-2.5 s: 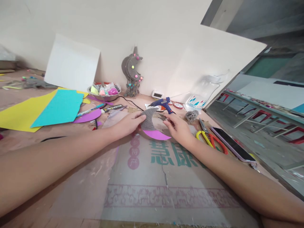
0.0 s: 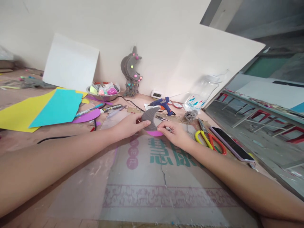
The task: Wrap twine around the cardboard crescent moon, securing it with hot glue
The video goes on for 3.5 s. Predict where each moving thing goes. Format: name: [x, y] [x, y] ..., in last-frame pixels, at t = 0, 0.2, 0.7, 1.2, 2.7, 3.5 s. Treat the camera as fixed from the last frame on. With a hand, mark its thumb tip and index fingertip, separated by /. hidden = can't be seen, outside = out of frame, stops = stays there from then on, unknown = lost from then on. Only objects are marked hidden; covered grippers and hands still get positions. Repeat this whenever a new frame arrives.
twine-wrapped purple crescent moon: [150, 122] [152, 117] [152, 124] [152, 123] [149, 119] [145, 118]
blue hot glue gun: [162, 103] [162, 103] [162, 103] [162, 103] [162, 102] [176, 121]
left hand: [151, 122]/[150, 125] [152, 122]/[149, 123] [153, 124]/[151, 119] [150, 119]/[146, 128] [150, 118]/[143, 125] [146, 117]/[139, 125]
right hand: [158, 128]/[158, 132] [161, 127]/[160, 129] [157, 133]/[157, 133] [160, 124]/[159, 121] [163, 109]/[164, 106] [167, 124]/[166, 127]

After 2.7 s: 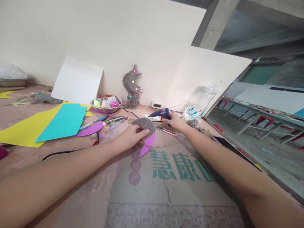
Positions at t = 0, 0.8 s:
blue hot glue gun: [162, 113] [176, 132]
right hand: [163, 119]/[164, 117] [168, 136]/[167, 138]

